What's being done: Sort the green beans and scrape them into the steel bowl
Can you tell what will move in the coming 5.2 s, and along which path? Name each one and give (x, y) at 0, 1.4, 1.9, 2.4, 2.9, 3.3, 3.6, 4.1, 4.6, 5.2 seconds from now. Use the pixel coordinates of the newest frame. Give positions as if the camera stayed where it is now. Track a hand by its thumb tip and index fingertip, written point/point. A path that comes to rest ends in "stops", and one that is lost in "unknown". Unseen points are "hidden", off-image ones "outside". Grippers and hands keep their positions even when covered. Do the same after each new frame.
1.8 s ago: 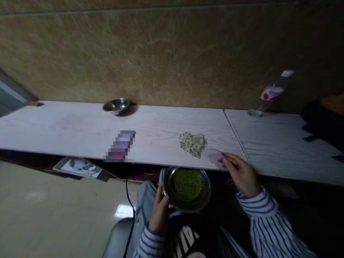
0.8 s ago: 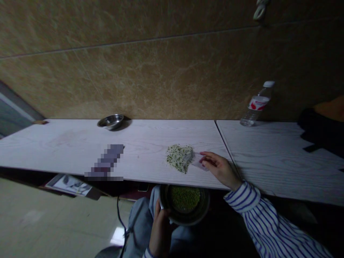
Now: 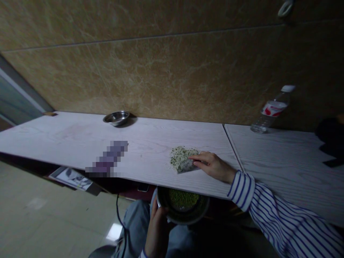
clear plastic protractor scraper: (188, 166) (191, 150) (191, 149) (190, 152) (190, 154) (190, 154) (190, 157) (193, 155) (197, 161) (201, 158)
right hand: (194, 161)/(186, 158) (197, 149)/(191, 144) (197, 148)/(192, 142) (196, 150)/(191, 146) (196, 152)/(191, 149) (197, 152)/(191, 148) (196, 153)/(190, 150) (200, 152)/(193, 148) (202, 158)/(195, 154) (206, 156)/(200, 151)

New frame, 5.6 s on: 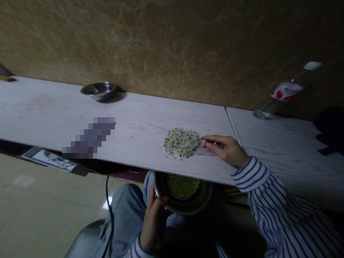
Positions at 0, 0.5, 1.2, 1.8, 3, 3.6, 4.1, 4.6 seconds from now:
clear plastic protractor scraper: (201, 148) (201, 145) (203, 151) (202, 147) (211, 150) (210, 151) (207, 155) (212, 158)
right hand: (206, 144)/(198, 139) (206, 143)/(198, 138) (206, 147)/(198, 143) (206, 144)/(198, 139) (219, 148)/(213, 142) (215, 149)/(210, 143) (215, 152)/(207, 146) (219, 155)/(213, 149)

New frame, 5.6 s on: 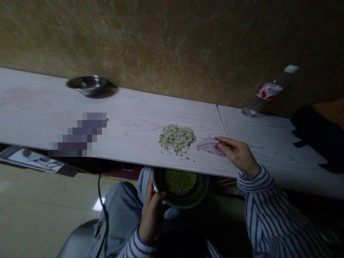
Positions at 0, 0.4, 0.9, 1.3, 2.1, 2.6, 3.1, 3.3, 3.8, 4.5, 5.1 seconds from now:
steel bowl with green beans: (181, 187) (181, 188) (181, 187) (180, 187) (180, 187) (180, 187) (181, 188) (182, 188) (186, 189) (177, 188) (173, 187)
clear plastic protractor scraper: (210, 147) (204, 156) (199, 154) (195, 153) (194, 154) (192, 156) (190, 158) (200, 156) (204, 167) (193, 162) (191, 160)
left hand: (164, 189)/(156, 171) (165, 190)/(157, 171) (164, 190)/(156, 171) (164, 190)/(156, 171) (163, 191)/(154, 171) (163, 191)/(153, 171) (165, 191)/(156, 171) (166, 192)/(158, 171) (169, 193)/(159, 173) (161, 192)/(153, 172) (156, 191)/(150, 172)
right hand: (217, 145)/(213, 139) (212, 154)/(206, 148) (205, 153)/(200, 146) (202, 152)/(197, 146) (201, 152)/(195, 146) (200, 154)/(194, 148) (198, 156)/(191, 150) (208, 155)/(203, 148) (214, 170)/(210, 162) (201, 161)/(196, 153) (199, 159)/(194, 152)

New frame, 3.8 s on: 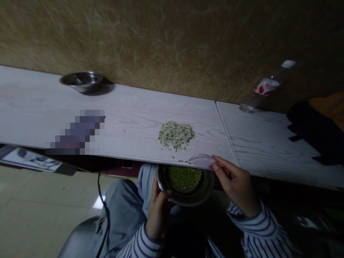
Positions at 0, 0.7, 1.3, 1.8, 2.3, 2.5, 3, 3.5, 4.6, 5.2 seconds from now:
steel bowl with green beans: (185, 184) (177, 183) stops
clear plastic protractor scraper: (203, 162) (192, 158) (190, 155) (197, 145) (193, 144) (196, 140) (192, 148) (195, 152) stops
left hand: (169, 188)/(159, 169) (161, 187)/(153, 169) (157, 187)/(150, 169) stops
right hand: (213, 165)/(209, 157) (200, 156)/(196, 149) (198, 155)/(193, 148) (203, 143)/(198, 138) (199, 142)/(194, 137) (202, 138)/(198, 132) (200, 146)/(194, 140) (204, 151)/(199, 145) stops

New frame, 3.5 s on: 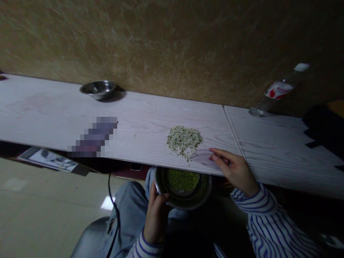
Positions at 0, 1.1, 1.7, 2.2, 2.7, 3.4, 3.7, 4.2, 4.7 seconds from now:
clear plastic protractor scraper: (204, 158) (204, 161) (205, 159) (204, 157) (201, 158) (201, 153) (204, 149) (204, 151) (201, 155)
right hand: (213, 156)/(208, 150) (214, 159)/(208, 153) (214, 158)/(208, 152) (213, 155)/(207, 149) (210, 156)/(204, 150) (209, 151)/(204, 145) (212, 148)/(207, 142) (211, 149)/(206, 142) (210, 152)/(204, 147)

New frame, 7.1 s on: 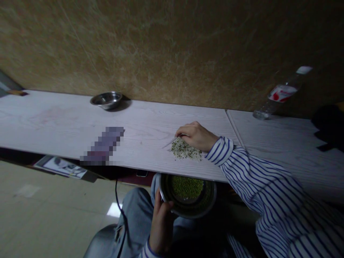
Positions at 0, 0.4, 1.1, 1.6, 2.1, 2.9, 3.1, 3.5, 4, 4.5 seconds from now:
clear plastic protractor scraper: (171, 142) (177, 148) (189, 124) (190, 138) (189, 150) (191, 157) (196, 155) (194, 162) (190, 152) (193, 155)
right hand: (182, 136)/(174, 138) (185, 140)/(180, 143) (195, 123)/(190, 121) (196, 135)/(190, 134) (197, 147)/(189, 145) (202, 156)/(193, 152) (205, 154)/(197, 150) (204, 159)/(195, 156) (199, 151)/(192, 147) (203, 153)/(195, 149)

